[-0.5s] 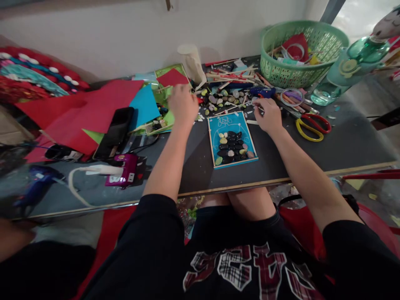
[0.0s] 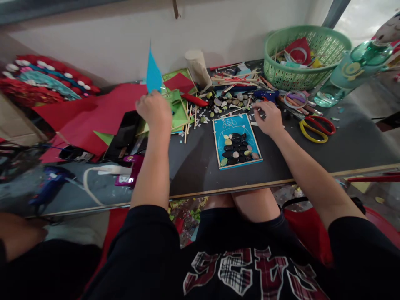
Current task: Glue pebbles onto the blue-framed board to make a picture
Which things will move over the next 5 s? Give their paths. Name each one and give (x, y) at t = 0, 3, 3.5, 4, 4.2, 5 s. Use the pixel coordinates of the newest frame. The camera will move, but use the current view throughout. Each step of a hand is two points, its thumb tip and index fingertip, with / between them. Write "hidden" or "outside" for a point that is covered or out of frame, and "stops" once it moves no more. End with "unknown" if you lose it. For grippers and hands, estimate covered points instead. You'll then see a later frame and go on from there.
blue paper sheet: (154, 73) (231, 112) stops
left hand: (172, 91)/(173, 93) (180, 108)/(168, 106) (172, 108)/(165, 107) (166, 102)/(162, 106) (160, 101)/(164, 103) (170, 117)/(170, 110)
right hand: (253, 112)/(250, 110) (241, 119)/(236, 118) stops

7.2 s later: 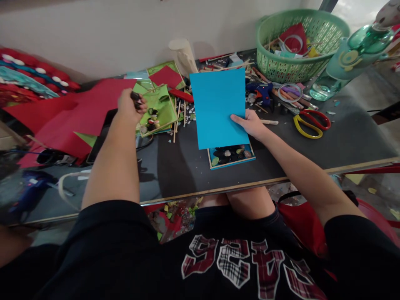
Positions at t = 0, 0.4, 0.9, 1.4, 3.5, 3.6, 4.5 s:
blue paper sheet: (220, 107) (220, 108) (220, 107) (220, 107) (168, 147) (170, 148) (189, 149)
handful of dark pebbles: hidden (141, 104) hidden hidden hidden hidden (220, 86)
right hand: (231, 116)/(226, 115) (231, 116)/(227, 116) (231, 116)/(227, 116) (230, 117)/(226, 115) (178, 132)/(172, 130) (177, 133)/(172, 131) (189, 133)/(190, 132)

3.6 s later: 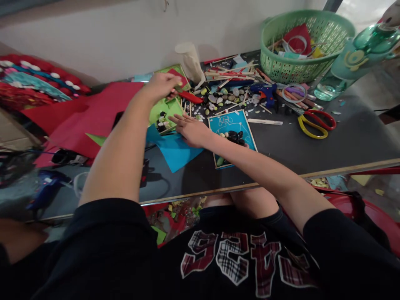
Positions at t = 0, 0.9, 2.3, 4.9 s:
blue paper sheet: (176, 148) (195, 149) (198, 146) (200, 86)
left hand: (180, 80)/(180, 86) (227, 99)/(229, 89) (228, 92)/(231, 90) unknown
right hand: (183, 134)/(177, 132) (195, 134)/(195, 133) (199, 131)/(198, 130) (218, 101)/(212, 102)

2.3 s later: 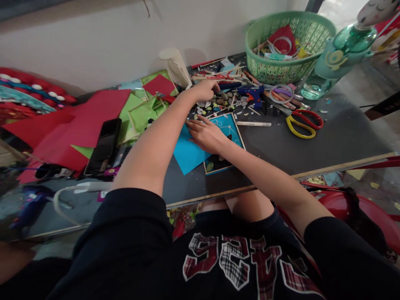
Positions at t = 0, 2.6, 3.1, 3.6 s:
blue paper sheet: (188, 152) (183, 92) (181, 95) (173, 109)
right hand: (188, 136)/(188, 135) (202, 105)/(199, 106) (201, 107)/(197, 106) (195, 116)/(192, 118)

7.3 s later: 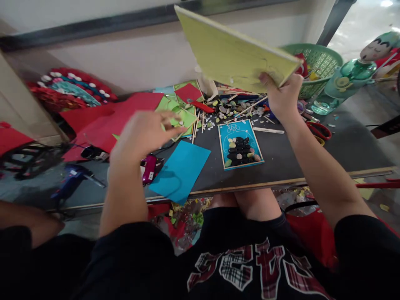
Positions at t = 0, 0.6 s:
pale yellow board: (234, 54) (220, 106)
left hand: (186, 137)/(181, 130) (200, 113)/(205, 119)
right hand: (255, 74)/(249, 73) (228, 145)/(214, 132)

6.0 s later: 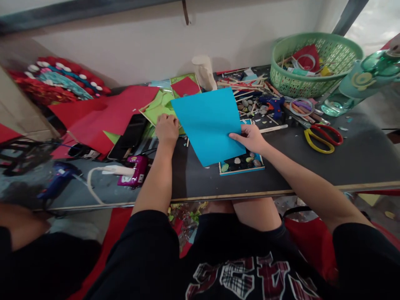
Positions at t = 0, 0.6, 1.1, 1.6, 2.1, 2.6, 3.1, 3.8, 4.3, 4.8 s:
wooden stick frame: (162, 110) (170, 111) (169, 111) (153, 109) (165, 114) stops
handful of mixed pebbles: hidden hidden hidden hidden (173, 127) (173, 127) (171, 127) (159, 123) (172, 126) hidden
right hand: (228, 136)/(231, 139) (228, 133)/(236, 137) (228, 134)/(227, 133) (230, 133)/(230, 134) (235, 126)/(232, 124) (233, 127)/(233, 128) (230, 128)/(232, 130) (231, 129)/(230, 129) stops

